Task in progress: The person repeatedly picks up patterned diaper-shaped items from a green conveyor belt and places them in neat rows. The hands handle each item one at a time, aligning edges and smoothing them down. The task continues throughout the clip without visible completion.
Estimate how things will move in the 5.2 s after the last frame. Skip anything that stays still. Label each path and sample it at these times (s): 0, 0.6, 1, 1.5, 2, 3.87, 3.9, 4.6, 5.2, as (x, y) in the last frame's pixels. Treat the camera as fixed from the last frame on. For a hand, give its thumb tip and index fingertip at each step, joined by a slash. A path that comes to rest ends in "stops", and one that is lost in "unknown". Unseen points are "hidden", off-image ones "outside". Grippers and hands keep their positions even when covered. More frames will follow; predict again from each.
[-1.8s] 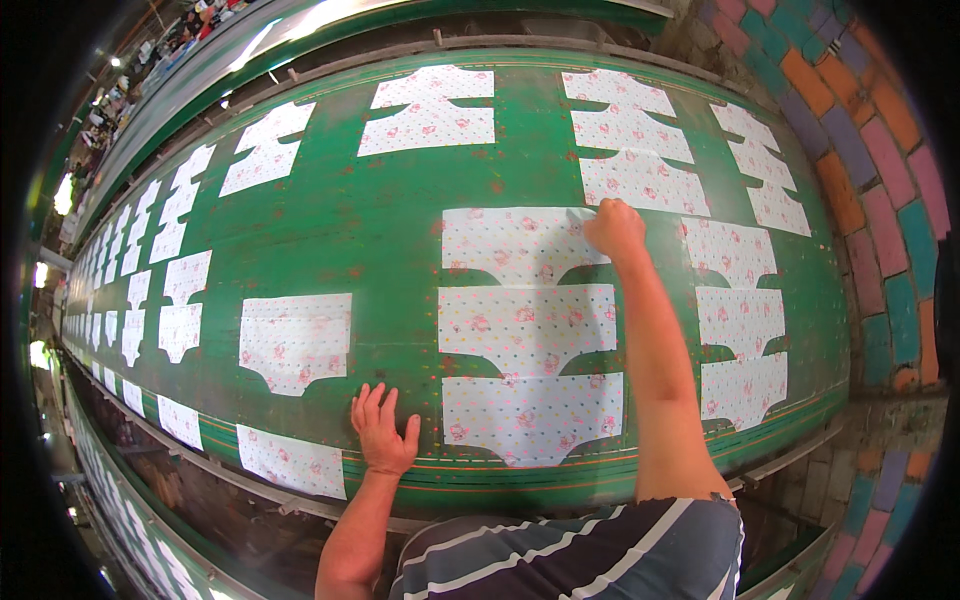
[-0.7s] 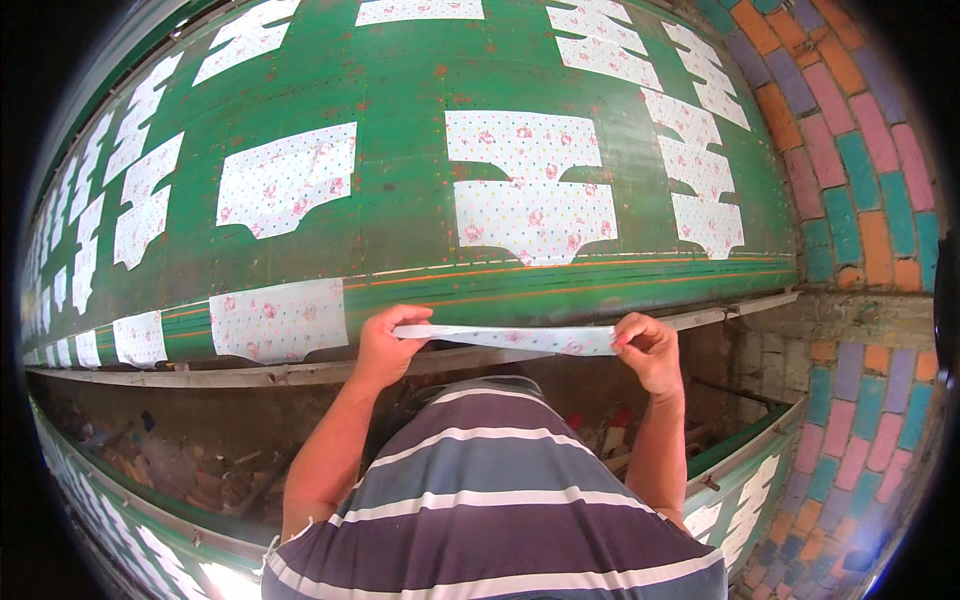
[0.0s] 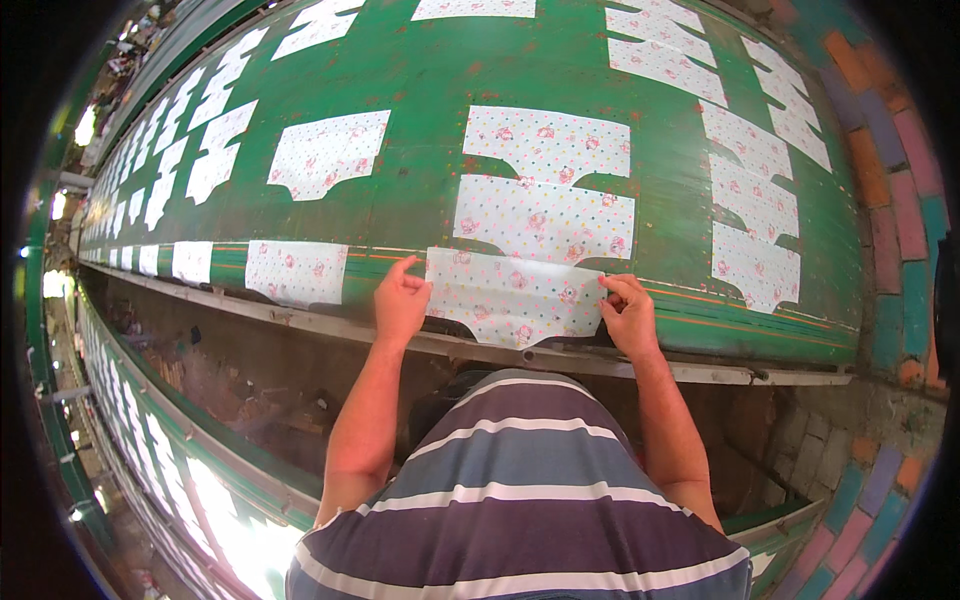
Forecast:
white floral fabric piece: (514, 297) (536, 301) (535, 300) (534, 298) (493, 296) (516, 301) (520, 296) (538, 292) (536, 291)
left hand: (430, 284)/(414, 257) (446, 292)/(426, 263) (442, 290)/(424, 259) (441, 290)/(424, 259) (433, 288)/(415, 256) (431, 295)/(414, 262) (433, 293)/(414, 260) (445, 290)/(426, 257) (508, 367)/(524, 308)
right hand: (602, 303)/(601, 280) (618, 315)/(618, 286) (615, 310)/(611, 282) (615, 310)/(619, 280) (573, 341)/(564, 324) (601, 300)/(626, 263) (604, 300)/(628, 263) (615, 297)/(641, 262) (616, 299)/(640, 263)

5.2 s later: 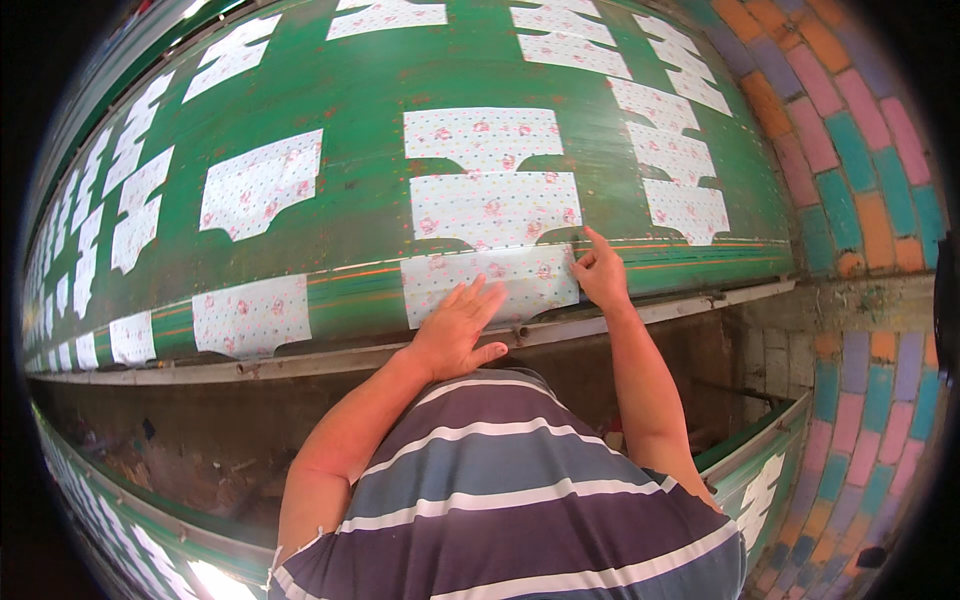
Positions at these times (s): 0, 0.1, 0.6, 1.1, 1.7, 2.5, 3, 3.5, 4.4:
white floral fabric piece: (495, 207) (495, 207) (495, 207) (495, 207) (495, 207) (510, 229) (487, 172) (495, 156) (489, 156)
left hand: (504, 351)/(499, 293) (512, 344)/(506, 288) (550, 328)/(531, 280) (581, 310)/(562, 269) (554, 311)/(529, 275) (433, 200)/(439, 176) (407, 162)/(396, 137) (477, 159)/(476, 143) (604, 227)/(591, 200)
right hand: (573, 267)/(586, 230) (572, 267)/(585, 229) (568, 269)/(579, 234) (603, 256)/(597, 234) (581, 210)/(583, 207) (587, 223)/(588, 221) (573, 151)/(560, 141) (643, 195)/(636, 188) (691, 122)/(689, 125)

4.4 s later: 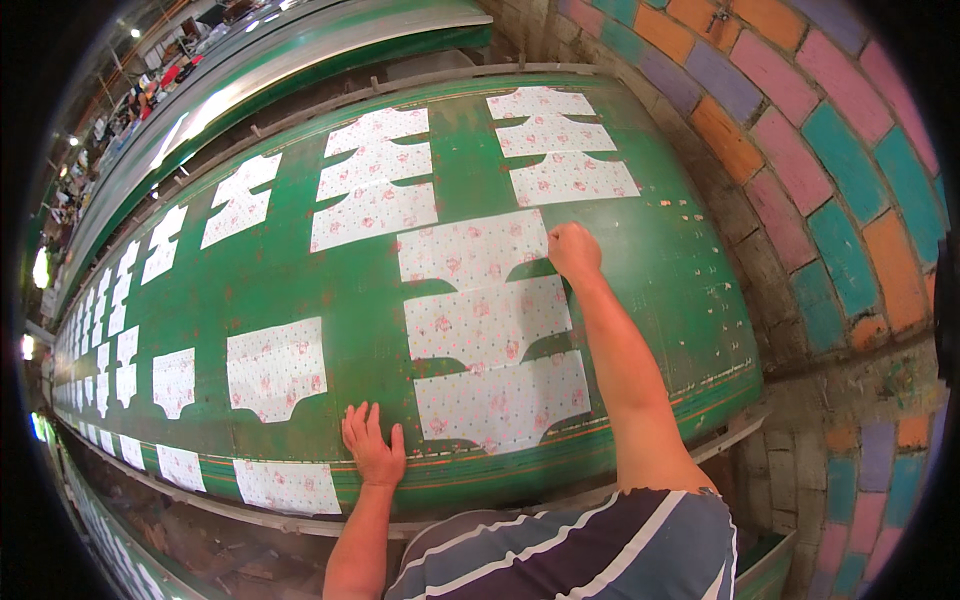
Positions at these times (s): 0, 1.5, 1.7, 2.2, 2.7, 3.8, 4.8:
white floral fabric piece: (474, 247) (378, 361) (395, 457) (493, 517) (501, 465) (508, 462) (481, 471)
left hand: (397, 429)/(374, 406) (379, 422)/(343, 403) (385, 446)/(372, 422) (434, 510)/(433, 498) (427, 475)/(410, 457) (431, 475)/(403, 451) (424, 478)/(395, 453)
right hand: (554, 238)/(554, 242) (409, 419)/(411, 415) (442, 503)/(444, 496) (596, 500)/(588, 494) (573, 423)/(567, 414) (584, 449)/(574, 427) (565, 485)/(556, 485)

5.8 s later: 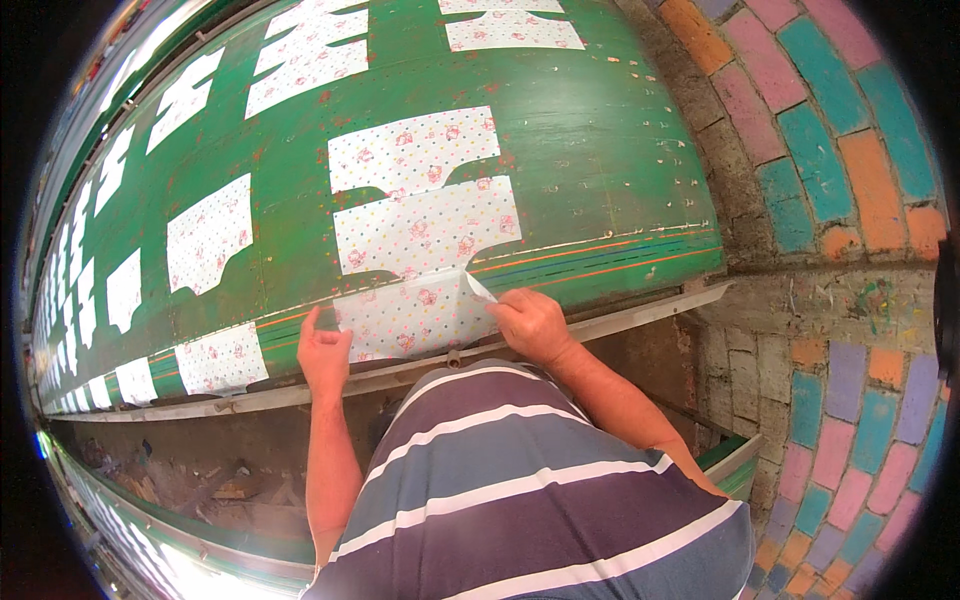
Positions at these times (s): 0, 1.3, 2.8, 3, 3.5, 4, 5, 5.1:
white floral fabric piece: (413, 315) (441, 307) (431, 308) (426, 310) stops
white floral fabric piece: (426, 226) (426, 226) (426, 226) (426, 226) (426, 226) (426, 226) (425, 184) (422, 167)
left hand: (348, 332)/(317, 308) (365, 333)/(333, 303) (472, 351)/(454, 301) (497, 343)/(476, 294) (521, 326)/(504, 283) (491, 296)/(482, 258) (335, 201)/(334, 175) (332, 191)/(324, 166)
right hand: (500, 310)/(498, 306) (514, 285)/(518, 278) (515, 286)/(516, 278) (513, 292)/(512, 284) (529, 258)/(522, 246) (507, 187)/(507, 184) (496, 149)/(500, 151) (500, 120)/(502, 123)

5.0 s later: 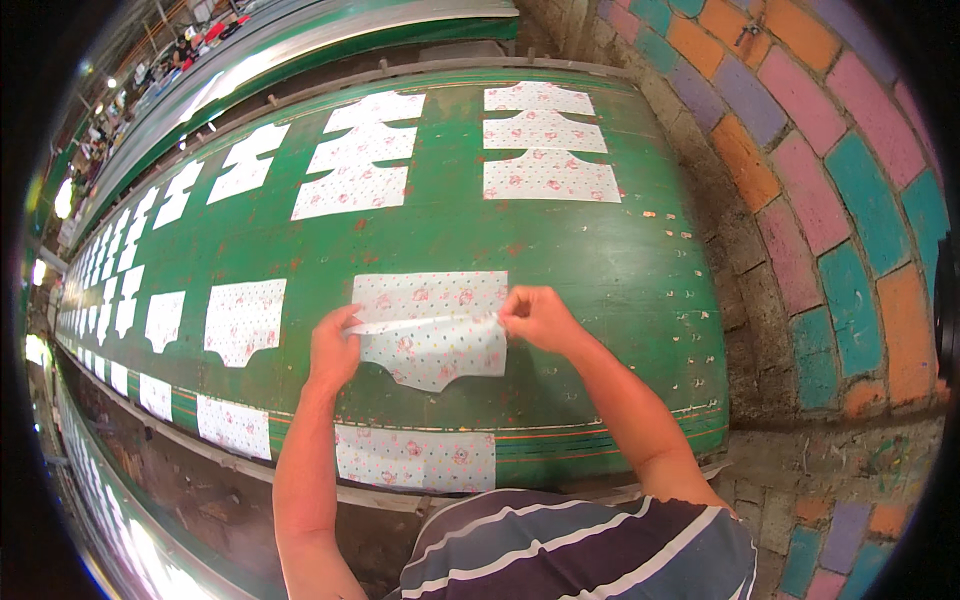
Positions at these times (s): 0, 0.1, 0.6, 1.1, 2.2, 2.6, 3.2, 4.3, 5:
white floral fabric piece: (432, 345) (433, 326) (406, 317) stops
white floral fabric piece: (550, 177) (550, 177) (549, 182) (531, 179) (290, 576) (276, 577) outside outside outside
left hand: (353, 336)/(356, 311) (352, 324)/(349, 299) (310, 431)/(301, 416) (323, 468)/(316, 458) (262, 588)/(249, 555) (280, 594)/(279, 586) outside outside outside
right hand: (503, 322)/(508, 323) (516, 286)/(518, 289) (629, 206)/(633, 208) (574, 185)/(578, 186) (262, 567)/(249, 577) (262, 590)/(252, 597) outside outside outside

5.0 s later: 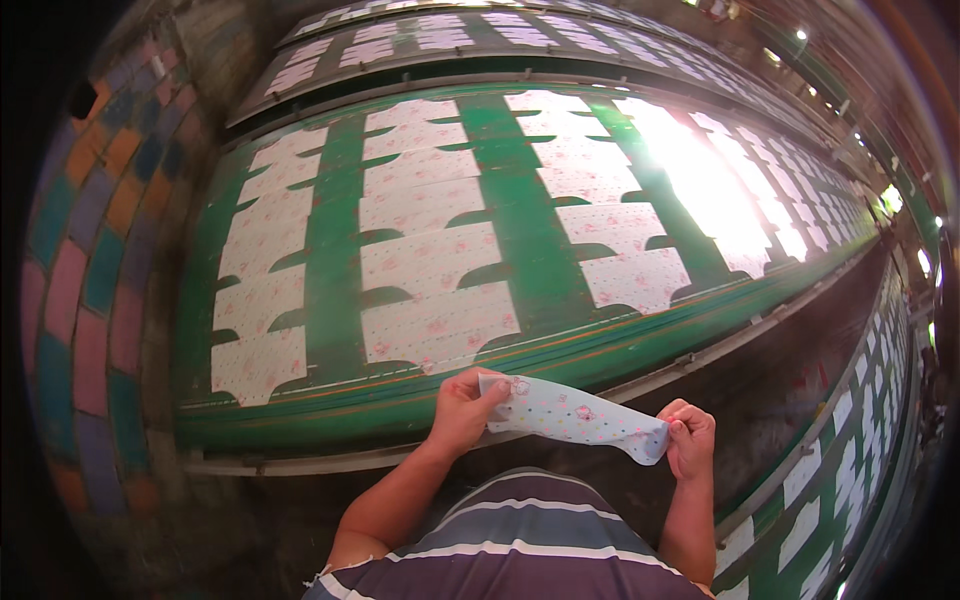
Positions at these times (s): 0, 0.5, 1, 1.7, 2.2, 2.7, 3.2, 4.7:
white floral fabric piece: (574, 415) (652, 429) (721, 457) (759, 472) (783, 474) (767, 498) (766, 512) outside
left hand: (503, 384)/(508, 384) (588, 370)/(585, 375) (706, 399)/(699, 403) (767, 427)/(763, 426) (785, 472)/(786, 471) (778, 490)/(779, 494) (767, 506)/(770, 509) (718, 505)/(723, 501)
right hand: (673, 421)/(664, 426) (708, 433)/(703, 432) (738, 483)/(736, 481) (766, 508)/(769, 503) (774, 479)/(775, 480) (755, 512)/(762, 510) (757, 521)/(757, 519) (755, 588)/(757, 589)

